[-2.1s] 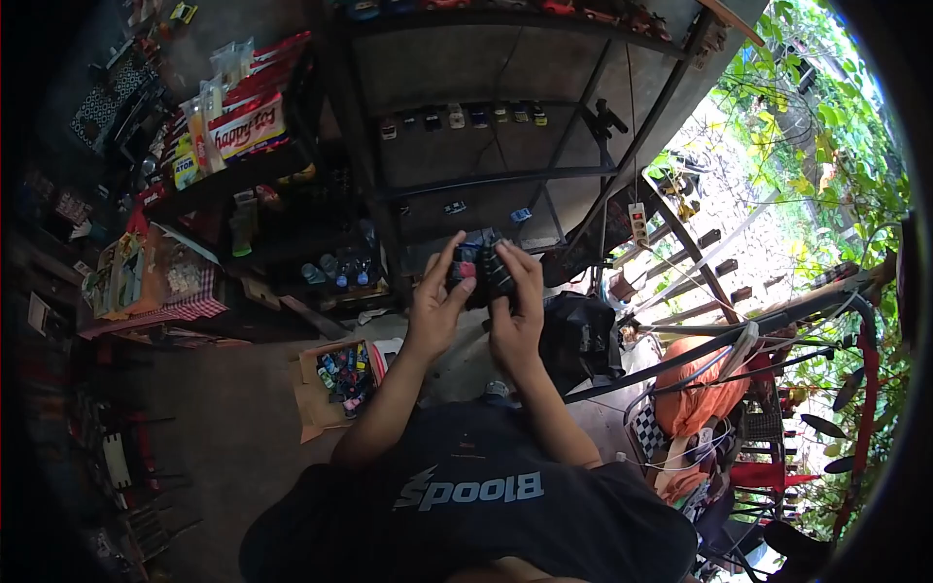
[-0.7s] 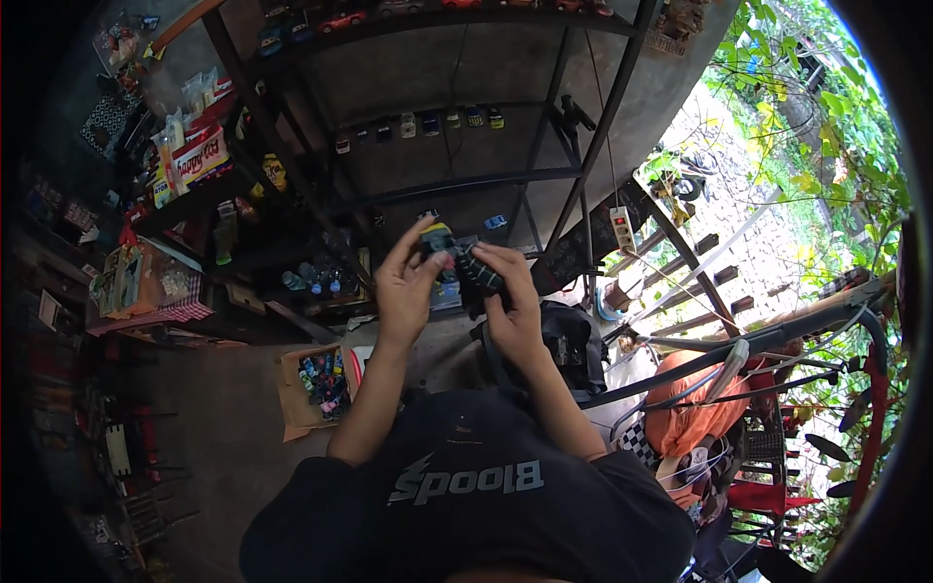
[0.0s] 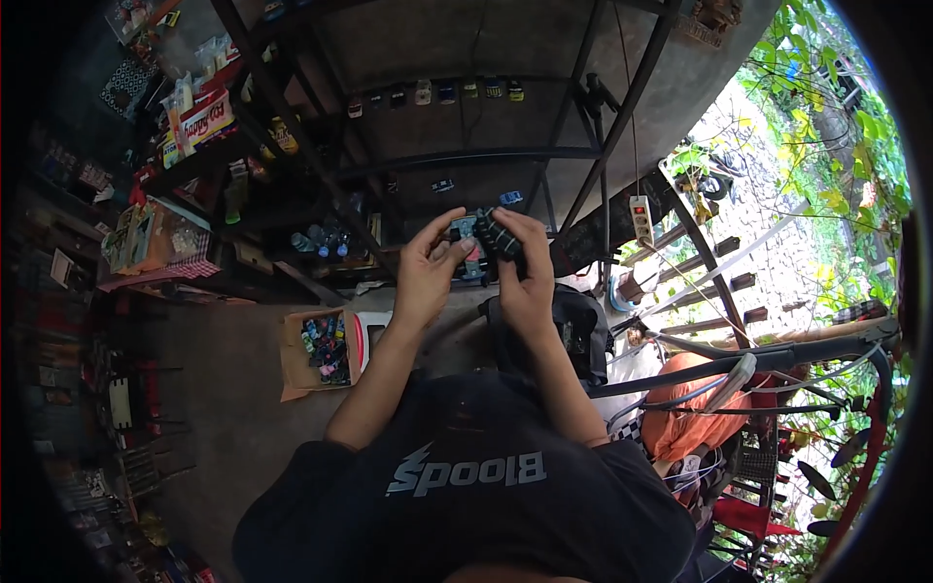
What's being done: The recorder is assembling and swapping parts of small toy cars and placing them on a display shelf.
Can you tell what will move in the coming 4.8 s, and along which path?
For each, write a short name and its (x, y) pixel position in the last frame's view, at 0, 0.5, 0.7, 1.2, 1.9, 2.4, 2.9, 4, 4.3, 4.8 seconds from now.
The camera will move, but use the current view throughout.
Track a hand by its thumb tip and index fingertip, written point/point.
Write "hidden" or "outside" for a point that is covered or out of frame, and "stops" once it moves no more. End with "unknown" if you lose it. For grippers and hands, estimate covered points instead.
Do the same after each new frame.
blue and yellow toy race car: (465, 248) (451, 254) (454, 256) (457, 248) (399, 255) (345, 274) (316, 285) (307, 283) (297, 274) (329, 278)
dark plaid cloth: (499, 240) (479, 263) (480, 267) (486, 264) (423, 267) (365, 294) (339, 307) (311, 281) (310, 305) (345, 293)
left hand: (468, 244)/(462, 212) (454, 252)/(453, 220) (453, 256)/(455, 225) (458, 251)/(447, 208) (394, 260)/(388, 225) (347, 276)/(339, 248) (311, 286)/(308, 251) (307, 292)/(304, 251) (297, 280)/(284, 241) (330, 297)/(322, 245)
right hand: (501, 258)/(496, 216) (485, 287)/(477, 241) (485, 290)/(479, 242) (494, 285)/(486, 239) (435, 284)/(420, 242) (379, 313)/(354, 274) (356, 322)/(332, 283) (326, 300)/(301, 258) (325, 323)/(303, 282) (357, 308)/(342, 262)

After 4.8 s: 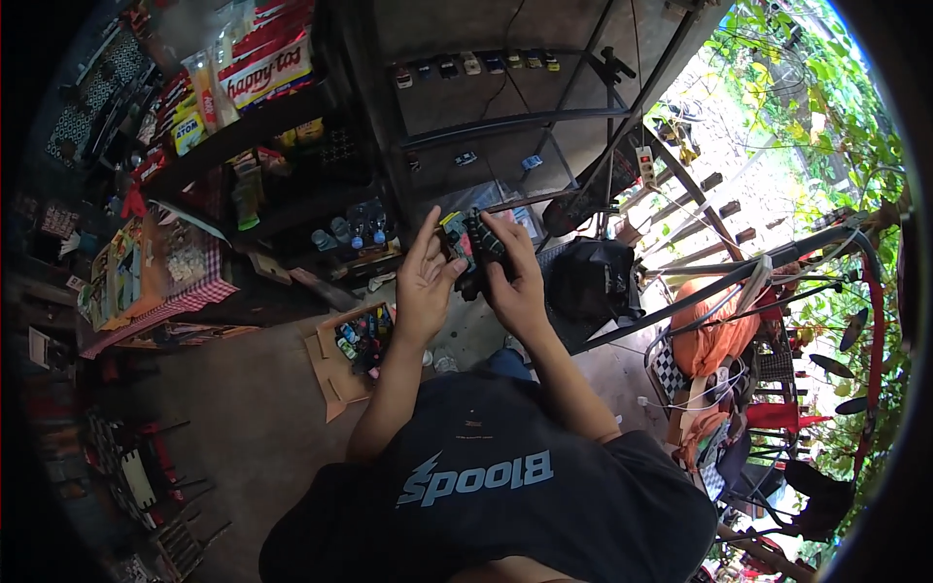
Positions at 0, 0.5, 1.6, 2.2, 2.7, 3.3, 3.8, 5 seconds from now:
blue and yellow toy race car: (456, 239) (517, 226) (552, 173) (573, 172) (594, 172) (603, 177) (602, 179) (519, 148)
dark plaid cloth: (484, 249) (556, 217) (578, 175) (606, 172) (617, 179) (624, 184) (629, 180) (552, 134)
left hand: (464, 259)/(436, 207) (523, 237)/(512, 190) (565, 178)/(548, 149) (592, 186)/(574, 154) (605, 187)/(590, 158) (614, 198)/(598, 169) (612, 194)/(598, 169) (528, 162)/(511, 136)
right hand: (492, 265)/(483, 215) (568, 236)/(554, 194) (580, 204)/(576, 154) (610, 198)/(608, 156) (620, 203)/(619, 161) (627, 206)/(626, 168) (631, 204)/(631, 163) (554, 155)/(549, 112)

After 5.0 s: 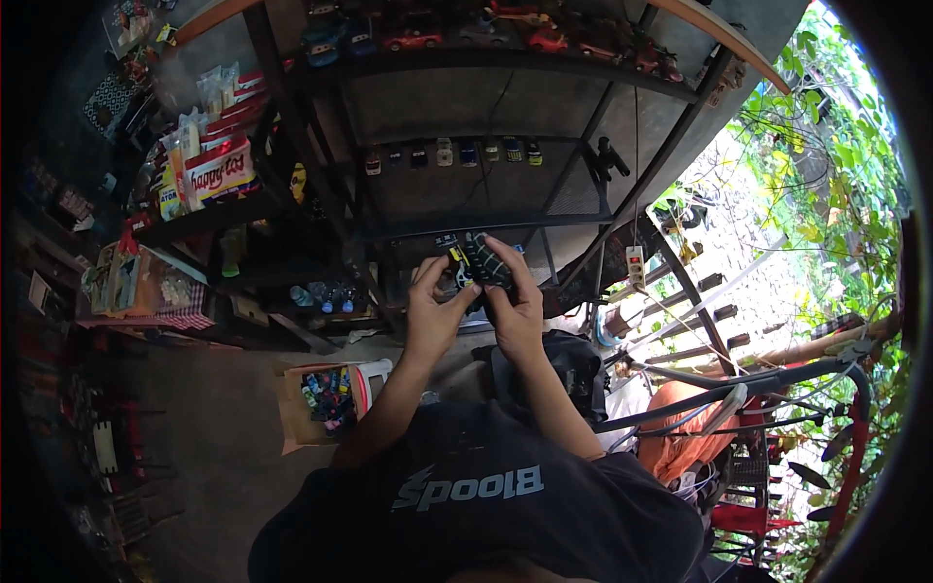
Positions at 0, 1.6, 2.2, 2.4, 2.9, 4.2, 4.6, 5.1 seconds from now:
blue and yellow toy race car: (459, 267) (525, 254) (547, 255) (543, 237) (539, 242) (501, 248) (485, 232) (515, 209)
dark plaid cloth: (487, 262) (551, 237) (573, 258) (574, 266) (565, 251) (531, 247) (530, 245) (578, 220)
left hand: (467, 283)/(453, 254) (526, 259)/(521, 226) (552, 264)/(540, 228) (547, 248)/(528, 225) (551, 251)/(541, 234) (515, 252)/(503, 233) (501, 236)/(486, 219) (522, 210)/(507, 198)
right hand: (487, 285)/(487, 238) (550, 259)/(555, 219) (574, 276)/(579, 238) (577, 276)/(584, 240) (567, 268)/(572, 231) (540, 267)/(533, 229) (536, 261)/(534, 221) (583, 226)/(590, 197)

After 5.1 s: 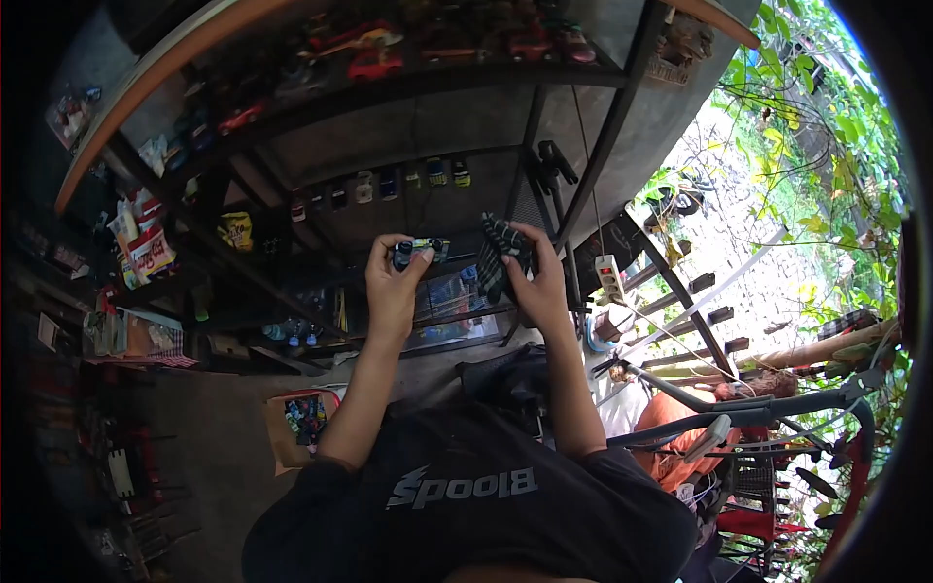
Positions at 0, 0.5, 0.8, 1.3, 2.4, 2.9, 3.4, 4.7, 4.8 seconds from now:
blue and yellow toy race car: (420, 252) (442, 235) (429, 240) (407, 249) (350, 342) (311, 402) (369, 363) (372, 272) (372, 265)
dark plaid cloth: (501, 252) (501, 222) (502, 227) (493, 224) stops
left hand: (427, 252)/(410, 240) (447, 232)/(430, 225) unknown
right hand: (506, 259)/(512, 225) (503, 241)/(492, 216) (495, 249)/(481, 223) (466, 253)/(450, 228) (373, 369)/(362, 319) (322, 421)/(319, 370) (378, 384)/(372, 338) (384, 295)/(380, 268) (383, 297)/(379, 271)

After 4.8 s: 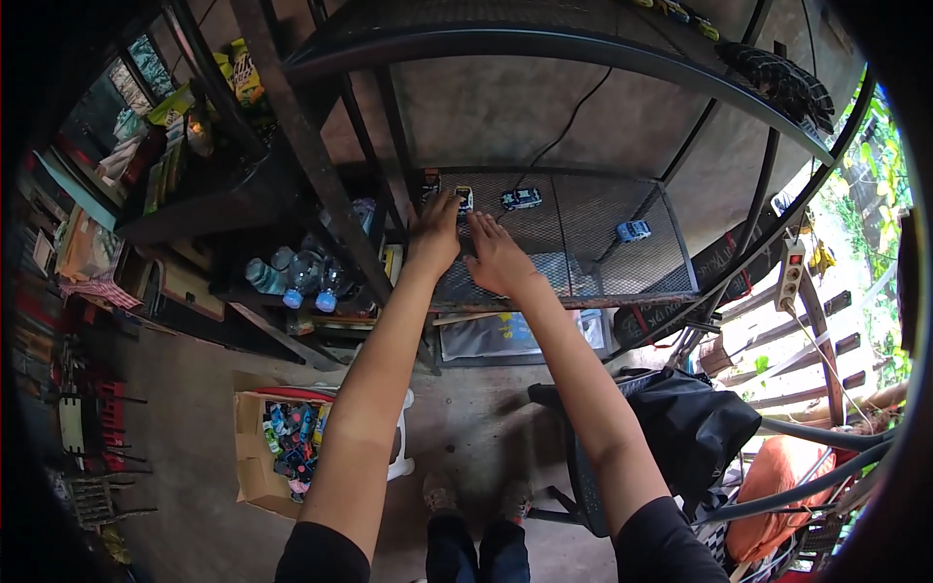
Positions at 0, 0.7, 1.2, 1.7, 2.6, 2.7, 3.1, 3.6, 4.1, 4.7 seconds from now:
left hand: (451, 227)/(456, 197) (453, 236)/(453, 202) (454, 239)/(450, 205) (443, 228)/(428, 194) (441, 224)/(432, 193) (440, 223)/(430, 192) (457, 213)/(442, 186) (458, 206)/(449, 184) (449, 213)/(438, 184) (437, 221)/(430, 199)
right hand: (471, 256)/(473, 212) (462, 236)/(468, 198) (463, 239)/(463, 202) (458, 237)/(463, 203) (460, 226)/(471, 196) (463, 227)/(472, 195) (488, 195)/(490, 149) (473, 208)/(473, 183) (470, 216)/(477, 182) (526, 215)/(517, 196)

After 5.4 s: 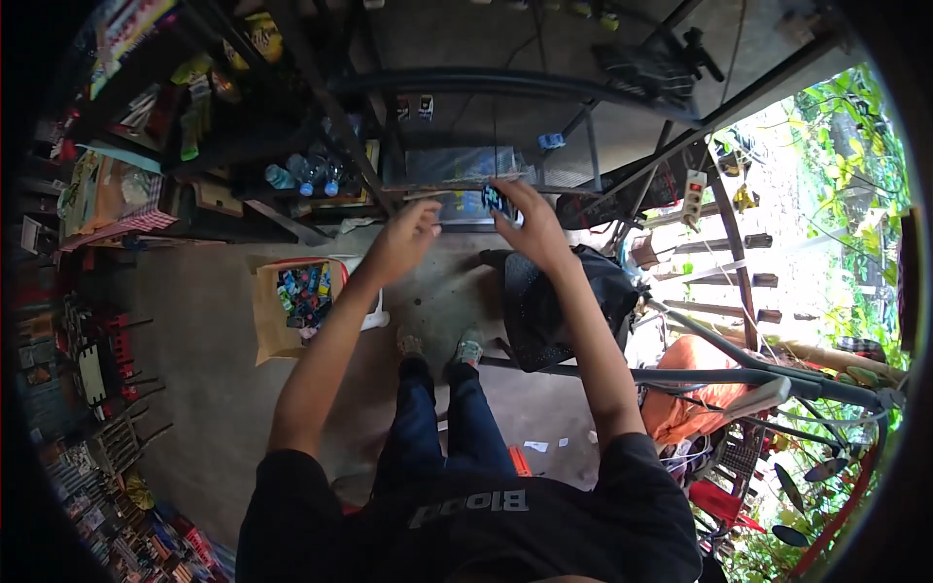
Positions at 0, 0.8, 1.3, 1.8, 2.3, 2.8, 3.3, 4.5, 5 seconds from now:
dark plaid cloth: (643, 73) (643, 73) (643, 73) (633, 74) (664, 93) (686, 151) (678, 182) (395, 165) (364, 222)
black and light blue toy race car: (500, 203) (639, 296) (532, 52) outside (680, 43) (747, 140) (778, 165) (297, 198) (232, 224)
left hand: (435, 230)/(438, 204) (550, 260)/(527, 210) (487, 103)/(475, 85) (503, 51)/(497, 45) (606, 95)/(594, 56) (656, 164)/(645, 109) (669, 178)/(654, 111) (388, 209)/(371, 148) (361, 210)/(337, 165)
right hand: (497, 215)/(494, 178) (568, 273)/(583, 217) (618, 102)/(660, 33) (615, 94)/(614, 55) (671, 108)/(674, 72) (673, 190)/(699, 126) (672, 221)/(692, 155) (419, 214)/(397, 121) (389, 267)/(370, 179)

